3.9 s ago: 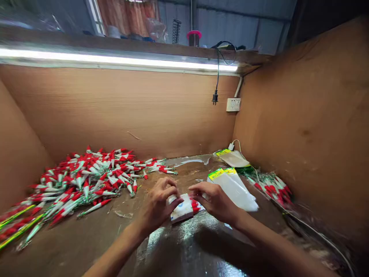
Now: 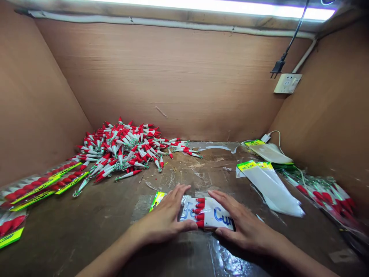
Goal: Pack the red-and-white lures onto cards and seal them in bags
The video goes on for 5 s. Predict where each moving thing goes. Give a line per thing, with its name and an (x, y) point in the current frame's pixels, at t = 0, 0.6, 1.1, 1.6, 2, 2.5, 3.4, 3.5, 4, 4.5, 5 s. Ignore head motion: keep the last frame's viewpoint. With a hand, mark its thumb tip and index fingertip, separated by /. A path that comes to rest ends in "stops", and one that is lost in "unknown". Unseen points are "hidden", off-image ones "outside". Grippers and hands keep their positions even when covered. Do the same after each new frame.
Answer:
white card sleeve with blue lettering: (208, 213) (207, 213) (189, 198) (179, 199) (195, 177) (228, 168) (231, 165) stops
clear bag with yellow header: (179, 208) (186, 211) (174, 199) (181, 217) (201, 236) (199, 240) (201, 217) (201, 218) (205, 210) (207, 226) (206, 224)
bunch of five red-and-white lures: (199, 213) (196, 212) (191, 218) (182, 229) (200, 229) (196, 233) (204, 205) (204, 205) (206, 201) (209, 215) (208, 216)
left hand: (198, 229)/(194, 190) (198, 244)/(198, 193) (198, 217)/(197, 183) (179, 206)/(199, 172) (174, 188)/(204, 178) (187, 202)/(192, 174) (206, 200)/(202, 202) (205, 203)/(201, 204) (205, 197)/(204, 196) (209, 203)/(204, 203) (210, 204)/(202, 204)
right hand: (222, 232)/(213, 194) (215, 232)/(210, 211) (185, 214)/(185, 171) (217, 177)/(211, 153) (198, 162)/(191, 159) (221, 182)/(220, 177) (208, 209)/(201, 201) (207, 211)/(201, 204) (212, 201)/(210, 203) (219, 188)/(220, 196) (224, 188)/(223, 175)

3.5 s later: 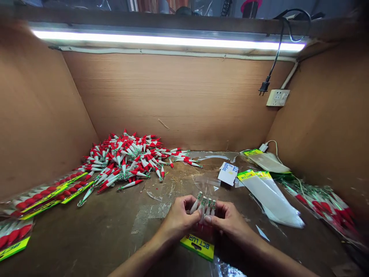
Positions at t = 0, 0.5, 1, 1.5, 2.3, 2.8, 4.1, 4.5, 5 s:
clear bag with yellow header: (201, 227) (204, 218) (206, 235) (205, 233) (208, 238) (207, 239) stops
bunch of five red-and-white lures: (203, 214) (205, 210) (208, 224) (207, 225) (209, 226) (208, 228) (208, 235) (205, 234) (206, 231)
left hand: (204, 211)/(200, 212) (204, 205)/(203, 204) (208, 211)/(203, 212) (208, 212)/(202, 213) (210, 222)/(205, 219) (211, 222)/(202, 220) (203, 204)/(207, 205) (215, 228)/(213, 215) (215, 228)/(213, 227)
right hand: (206, 219)/(201, 213) (211, 209)/(209, 212) (217, 196)/(218, 204) (222, 197)/(220, 184) (217, 205)/(214, 206) (216, 210)/(213, 211) (217, 201)/(216, 185) (214, 204)/(213, 207) (212, 205)/(213, 210)

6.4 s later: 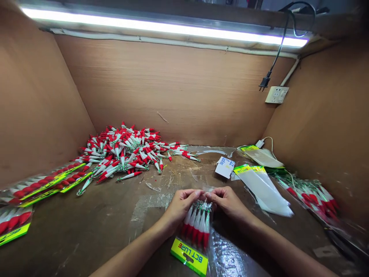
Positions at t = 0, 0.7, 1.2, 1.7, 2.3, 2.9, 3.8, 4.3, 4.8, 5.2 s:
white card sleeve with blue lettering: (225, 168) (225, 168) (225, 168) (225, 168) (225, 168) (225, 168) (225, 168) (225, 167) (195, 192) (175, 227)
clear bag with yellow header: (195, 232) (180, 234) (180, 236) (190, 211) (194, 222) (195, 223) (194, 231) (198, 224) (55, 230) (47, 229)
bunch of five red-and-white lures: (197, 225) (183, 229) (184, 229) (188, 204) (193, 214) (194, 217) (194, 222) (199, 222) (58, 221) (45, 224)
left hand: (202, 193)/(206, 197) (190, 196)/(195, 200) (193, 192)/(195, 201) (181, 178)/(183, 176) (191, 188)/(193, 192) (188, 193)/(189, 195) (190, 214)/(197, 205) (205, 250)/(210, 200) (80, 218)/(73, 195) (121, 220)/(120, 205)
right hand: (206, 192)/(208, 203) (193, 190)/(193, 193) (195, 187)/(193, 188) (221, 143)/(217, 148) (196, 191)/(197, 195) (199, 192)/(196, 192) (209, 208)/(197, 205) (223, 187)/(216, 177) (210, 177)/(209, 176) (145, 180)/(141, 183)

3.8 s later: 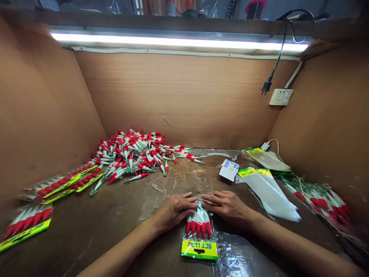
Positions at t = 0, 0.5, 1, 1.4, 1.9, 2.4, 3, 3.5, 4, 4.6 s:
white card sleeve with blue lettering: (229, 171) (230, 169) (200, 193) (180, 226) (197, 218) (181, 199) (177, 199) (180, 192) (180, 196) (182, 205)
clear bag with yellow header: (199, 231) (203, 224) (73, 224) (67, 223) stops
bunch of five red-and-white lures: (198, 222) (204, 223) (76, 216) (65, 219) stops
red-and-white lure: hidden hidden hidden hidden (153, 168) (198, 184) (189, 204) (186, 199) (185, 203) (187, 214)
red-and-white lure: hidden hidden hidden hidden hidden (190, 158) (190, 158) (190, 162) (183, 162) (179, 171)
left hand: (195, 215)/(202, 206) (210, 250)/(214, 201) (94, 214)/(89, 193) (130, 218)/(130, 204) (192, 229)/(192, 203) (172, 212)/(176, 182) (172, 212)/(180, 182) (170, 206)/(176, 178) (169, 210)/(178, 181) (168, 219)/(180, 187)
right hand: (214, 210)/(202, 206) (228, 190)/(220, 179) (214, 179)/(213, 178) (152, 181)/(148, 184) (153, 173)/(154, 177) (204, 189)/(202, 190) (191, 193)/(189, 195) (192, 160)/(192, 156) (186, 166)/(184, 160) (184, 178)/(180, 175)

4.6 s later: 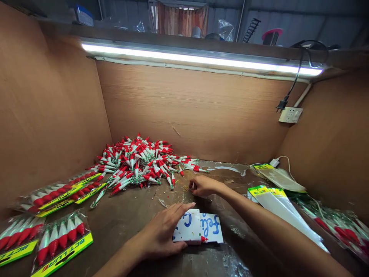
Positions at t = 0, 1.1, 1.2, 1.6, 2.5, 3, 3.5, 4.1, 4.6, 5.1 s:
white card sleeve with blue lettering: (197, 228) (195, 212) (195, 213) (192, 213) (191, 215) (190, 222) (190, 221) (191, 221) (189, 221) (195, 209)
red-and-white lure: (203, 239) (201, 221) (201, 222) (199, 223) (198, 224) (197, 231) (197, 231) (198, 231) (197, 231) (202, 221)
red-and-white lure: (191, 185) (201, 214) (201, 215) (199, 216) (197, 217) (195, 224) (196, 224) (197, 224) (196, 224) (201, 215)
red-and-white lure: (197, 168) (196, 167) (196, 168) (206, 170) (197, 212) (195, 218) (196, 219) (197, 219) (196, 219) (202, 208)
red-and-white lure: hidden hidden hidden (192, 167) (191, 167) (196, 170) (204, 210) (197, 213) (195, 213) (202, 202)
red-and-white lure: hidden hidden hidden hidden hidden hidden hidden (192, 166) (194, 167) (213, 175)
left hand: (180, 244)/(194, 205) (180, 230)/(188, 194) (180, 231)/(187, 194) (178, 231)/(187, 195) (180, 234)/(186, 195) (182, 244)/(193, 214) unknown
right hand: (195, 193)/(190, 190) (202, 171)/(201, 170) (200, 170)/(199, 167) (207, 171)/(204, 165) (195, 171)/(193, 171) (199, 174)/(198, 173) (209, 212)/(208, 212) (193, 184)/(194, 189) (198, 168)/(199, 166) (223, 178)/(222, 179)

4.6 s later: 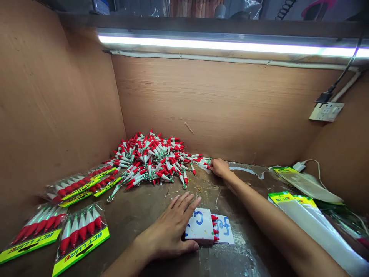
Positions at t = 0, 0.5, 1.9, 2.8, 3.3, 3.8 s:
white card sleeve with blue lettering: (208, 227) (215, 216) (228, 230) (228, 236) (242, 249) (242, 249)
red-and-white lure: (216, 239) (222, 228) (232, 244) (236, 249) (244, 254) (244, 254)
red-and-white lure: (216, 232) (221, 221) (231, 236) (235, 241) (242, 246) hidden
red-and-white lure: (214, 225) (221, 214) (229, 227) (232, 233) (241, 238) hidden
red-and-white lure: (214, 218) (221, 206) (230, 220) (231, 226) (239, 231) hidden
red-and-white lure: (208, 166) (232, 177) (238, 213) (230, 219) (238, 225) hidden
clear bag with yellow header: hidden hidden (330, 234) (313, 221) (306, 216) (201, 211)
left hand: (196, 250)/(202, 201) (198, 233)/(203, 194) (206, 253)/(208, 198) (211, 258)/(217, 218) (219, 226)/(218, 198) (209, 200)/(205, 200)
right hand: (211, 167)/(213, 165) (244, 181)/(242, 182) (251, 213)/(248, 215) (287, 215)/(288, 215) (296, 198)/(288, 192) (227, 219)/(223, 197)

